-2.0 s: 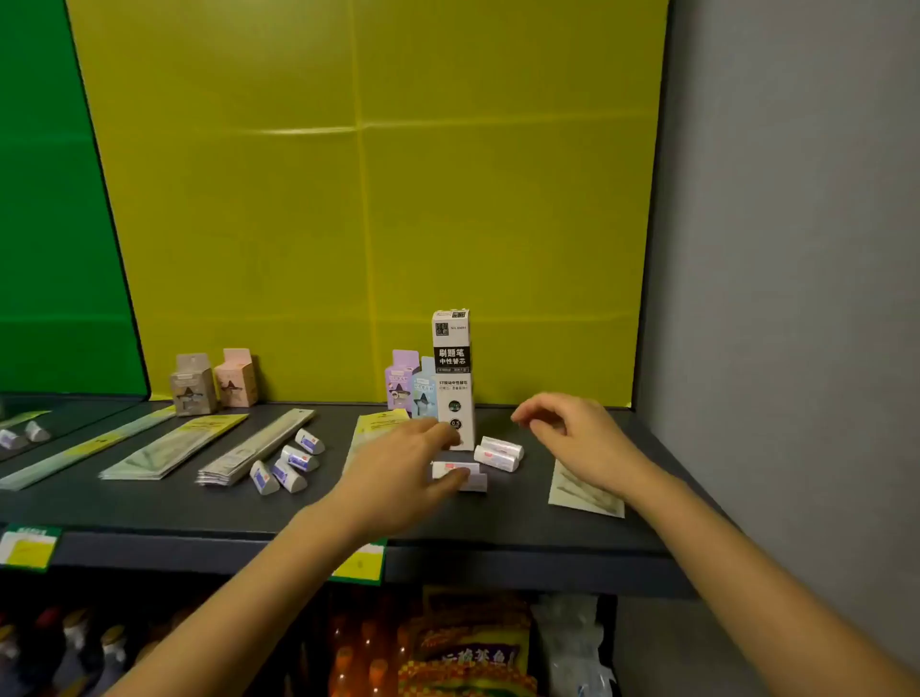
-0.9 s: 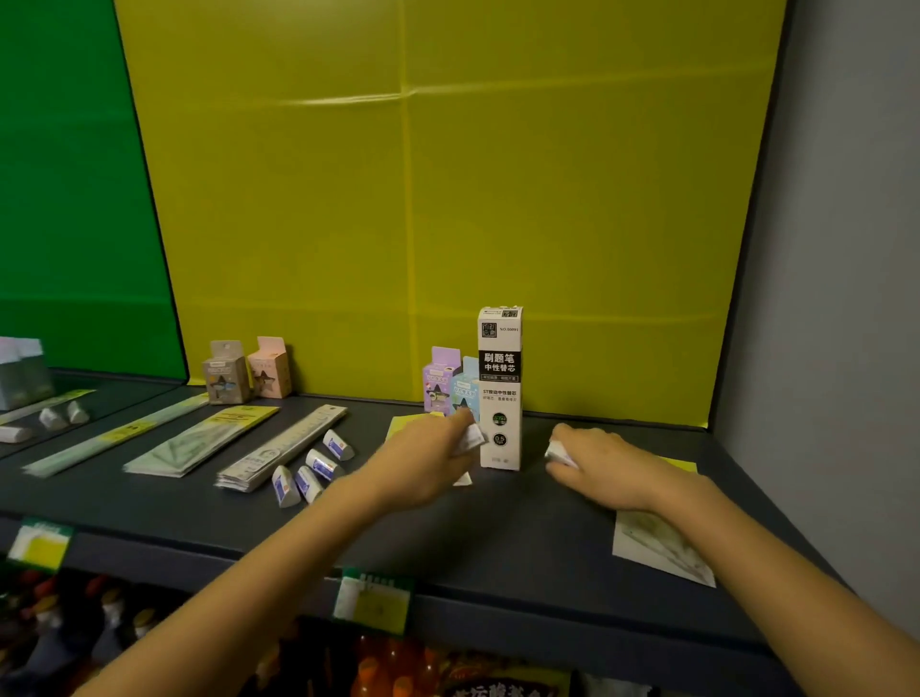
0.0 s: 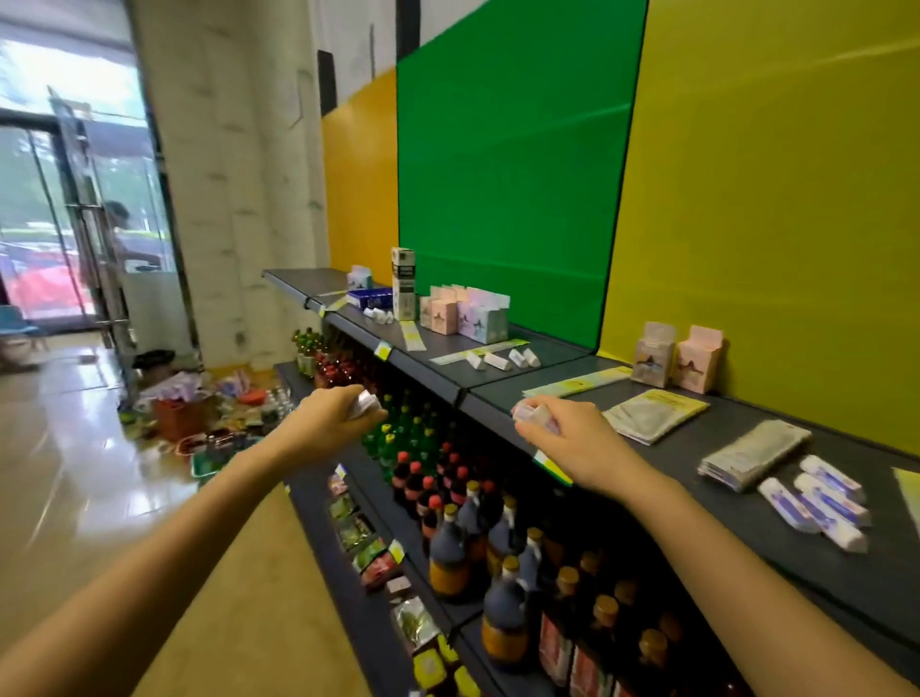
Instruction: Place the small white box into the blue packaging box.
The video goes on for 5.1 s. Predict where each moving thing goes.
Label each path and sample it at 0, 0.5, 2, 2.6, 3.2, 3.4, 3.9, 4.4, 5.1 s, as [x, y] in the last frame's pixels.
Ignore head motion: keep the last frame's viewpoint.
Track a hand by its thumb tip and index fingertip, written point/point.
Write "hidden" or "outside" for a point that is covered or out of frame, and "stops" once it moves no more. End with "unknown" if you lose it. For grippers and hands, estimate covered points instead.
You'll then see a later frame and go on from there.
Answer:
pair of small white erasers: [365, 402] [234, 367] [307, 269] [366, 268] [385, 276] [385, 279] stops
pair of small white erasers: [533, 415] [355, 353] [346, 278] [369, 271] [382, 280] stops
left hand: [385, 411]/[358, 424] [247, 368]/[235, 378] [311, 274]/[310, 276] [368, 272]/[372, 273] [386, 278]/[388, 281] [385, 280]/[390, 282] [390, 286]/[389, 287] stops
right hand: [516, 414]/[511, 409] [347, 355]/[348, 347] [355, 282]/[363, 281] [380, 276]/[388, 277] [395, 288]/[400, 288] stops

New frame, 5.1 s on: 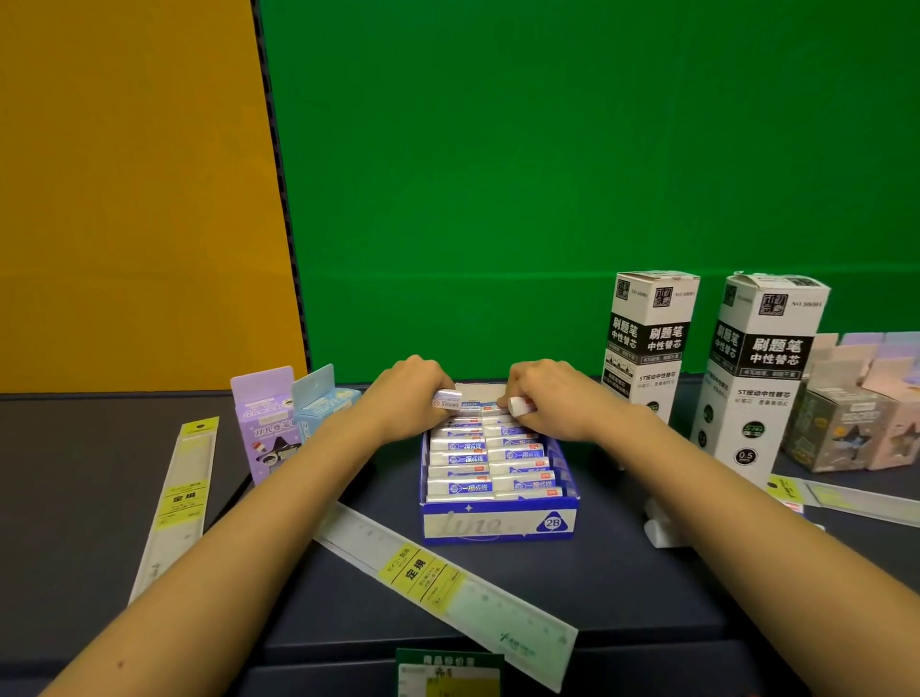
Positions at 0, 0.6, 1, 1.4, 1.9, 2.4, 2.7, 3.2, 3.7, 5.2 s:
pair of small white erasers: [447, 400] [451, 386] [459, 403] [463, 418] [464, 417] [466, 425] [466, 425] hidden hidden hidden
pair of small white erasers: [519, 405] [506, 389] [513, 384] [509, 389] [510, 415] [507, 422] [507, 422] hidden hidden hidden
pair of small white erasers: [661, 526] [661, 526] [661, 526] [661, 526] [661, 526] [661, 526] [661, 526] [661, 526] [685, 501] [442, 384]
pair of small white erasers: [795, 510] [795, 510] [795, 510] [795, 510] [795, 510] [795, 510] [795, 510] [795, 510] [753, 515] [521, 408]
left hand: [454, 404]/[446, 411] [467, 383]/[448, 390] [482, 405]/[471, 398] [461, 412]/[469, 402] [466, 408]/[466, 414] [459, 417]/[460, 419] [482, 384]/[485, 381] [706, 544]/[689, 478] [703, 529]/[676, 492] [453, 387]/[447, 386]
right hand: [511, 406]/[504, 407] [499, 385]/[505, 387] [506, 388]/[499, 377] [503, 396]/[491, 379] [502, 416]/[494, 403] [517, 413]/[493, 408] [552, 414]/[521, 403] [775, 534]/[745, 481] [759, 520]/[740, 497] [504, 420]/[490, 400]

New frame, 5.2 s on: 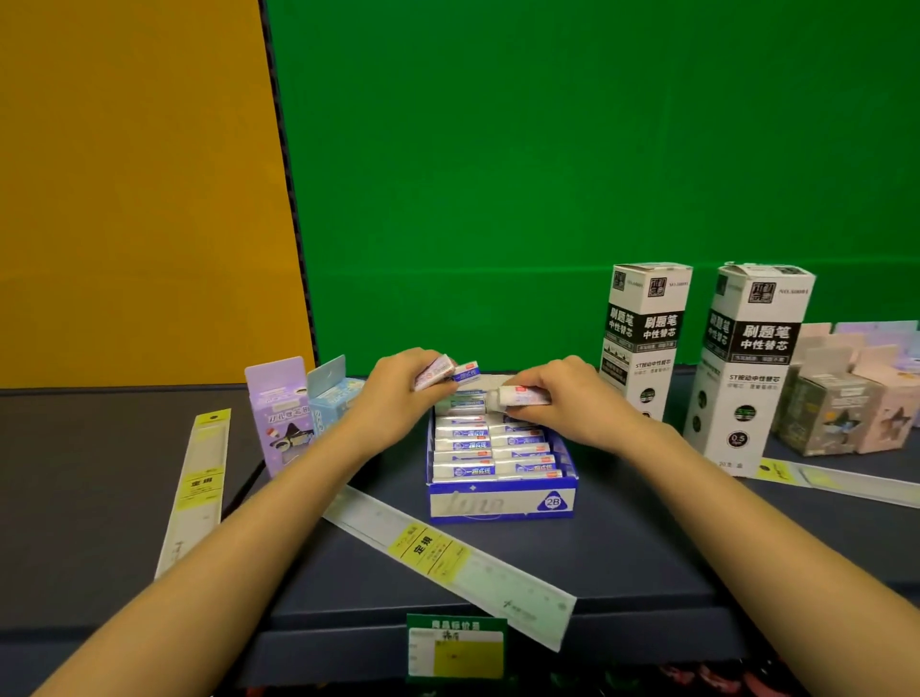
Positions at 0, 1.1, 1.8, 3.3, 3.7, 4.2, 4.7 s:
pair of small white erasers: [446, 374] [438, 382] [456, 403] [457, 403] [462, 422] [469, 425] [472, 426]
pair of small white erasers: [522, 395] [526, 393] [545, 364] [517, 406] [525, 400] [520, 415] [513, 424]
left hand: [457, 376]/[451, 375] [448, 380]/[450, 371] [472, 410]/[470, 399] [463, 402]/[465, 398] [472, 424]/[473, 403] [467, 423]/[469, 421] [471, 421]/[464, 427]
right hand: [506, 407]/[493, 388] [517, 397]/[514, 397] [526, 365]/[527, 370] [508, 411]/[504, 399] [514, 403]/[513, 386] [511, 419]/[505, 405] [517, 419]/[501, 417]

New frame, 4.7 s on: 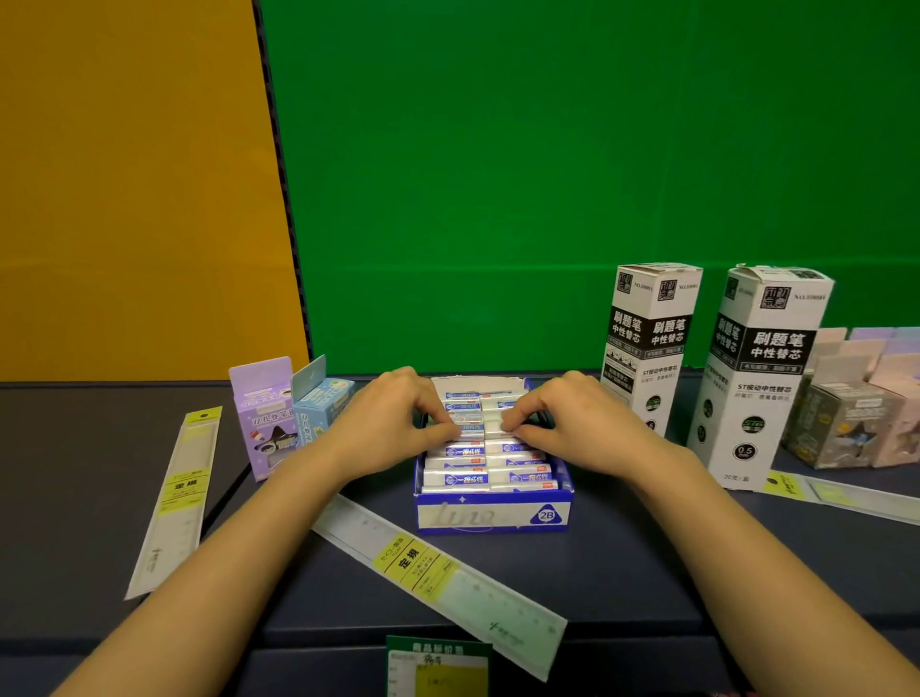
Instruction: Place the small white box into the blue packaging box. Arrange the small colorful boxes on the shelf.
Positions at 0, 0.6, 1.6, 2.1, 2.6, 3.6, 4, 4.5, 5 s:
small purple sticker box: [267, 418] [267, 418] [264, 420] [307, 339] [903, 439] outside outside outside outside
small light blue sticker box: [322, 405] [322, 405] [325, 424] [425, 347] outside outside outside outside outside
left hand: [464, 427]/[458, 432] [473, 420]/[474, 425] [286, 444]/[271, 397] [326, 370]/[308, 324] outside/[872, 415] outside outside outside outside
right hand: [512, 425]/[497, 422] [517, 419]/[496, 416] [333, 447]/[322, 376] [413, 375]/[438, 309] outside outside outside outside outside

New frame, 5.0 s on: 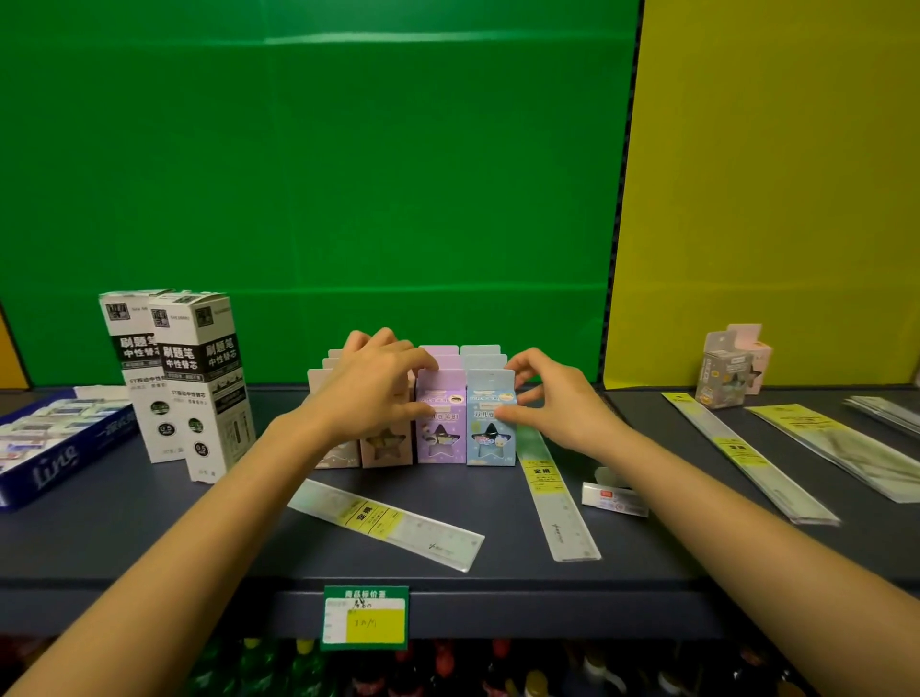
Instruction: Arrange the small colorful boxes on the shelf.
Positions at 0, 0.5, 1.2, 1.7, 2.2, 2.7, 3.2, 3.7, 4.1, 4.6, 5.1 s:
clear ruler in yellow-labelled sleeve: [375, 520] [375, 520] [366, 509] [373, 527] [417, 496] [427, 514] [435, 531] [374, 564] [270, 639] [266, 637] [203, 504]
clear ruler in yellow-labelled sleeve: [546, 483] [546, 483] [547, 483] [549, 480] [547, 477] [548, 479] [551, 475] [580, 448] [589, 470] [571, 482] [589, 474]
left hand: [440, 405]/[438, 365] [442, 483]/[429, 457] [393, 498]/[310, 485] [396, 506]/[317, 475] [437, 512]/[375, 477] [557, 608]/[519, 514] [525, 613]/[535, 587] [401, 640]/[441, 594] outside outside [172, 585]/[196, 538]
right hand: [491, 409]/[500, 373] [523, 454]/[556, 458] [516, 473]/[550, 445] [522, 475]/[551, 442] [518, 477]/[552, 452] [518, 477]/[554, 450] [531, 475]/[548, 467] [555, 438]/[576, 458] [559, 454]/[576, 488] [541, 464]/[564, 502] [556, 456]/[564, 495]

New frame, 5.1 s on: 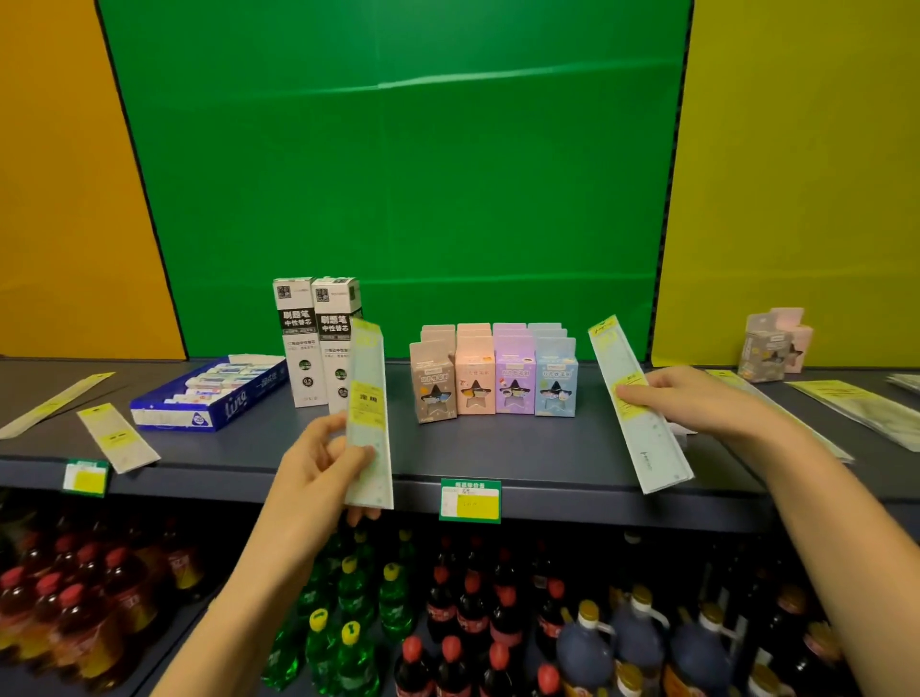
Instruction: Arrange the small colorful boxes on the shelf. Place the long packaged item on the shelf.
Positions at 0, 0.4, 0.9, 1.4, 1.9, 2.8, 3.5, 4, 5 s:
clear ruler in yellow-labelled sleeve: [368, 411] [605, 334] [811, 377] [806, 409] [790, 419] hidden hidden hidden hidden
clear ruler in yellow-labelled sleeve: [635, 401] [833, 368] outside [861, 390] [774, 411] [778, 399] [778, 399] [778, 399] hidden
pair of small white erasers: [655, 435] [655, 435] [655, 435] [655, 435] [655, 435] [655, 435] [668, 410] [397, 409] [24, 394]
pair of small white erasers: [665, 404] [665, 404] [665, 404] [665, 404] [665, 404] [658, 399] [657, 399] [556, 377] [202, 341]
left hand: [368, 445]/[378, 420] [611, 381]/[604, 369] [826, 408]/[805, 401] [810, 415]/[783, 417] [783, 402]/[761, 404] [680, 441]/[660, 398] [681, 438]/[665, 416] [442, 406]/[430, 410] [45, 381]/[59, 395]
right hand: [610, 390]/[616, 419] [802, 354]/[811, 401] outside [843, 371]/[875, 413] [794, 389]/[793, 397] [657, 406]/[648, 382] [663, 410]/[659, 394] [544, 390]/[546, 384] [180, 347]/[210, 351]

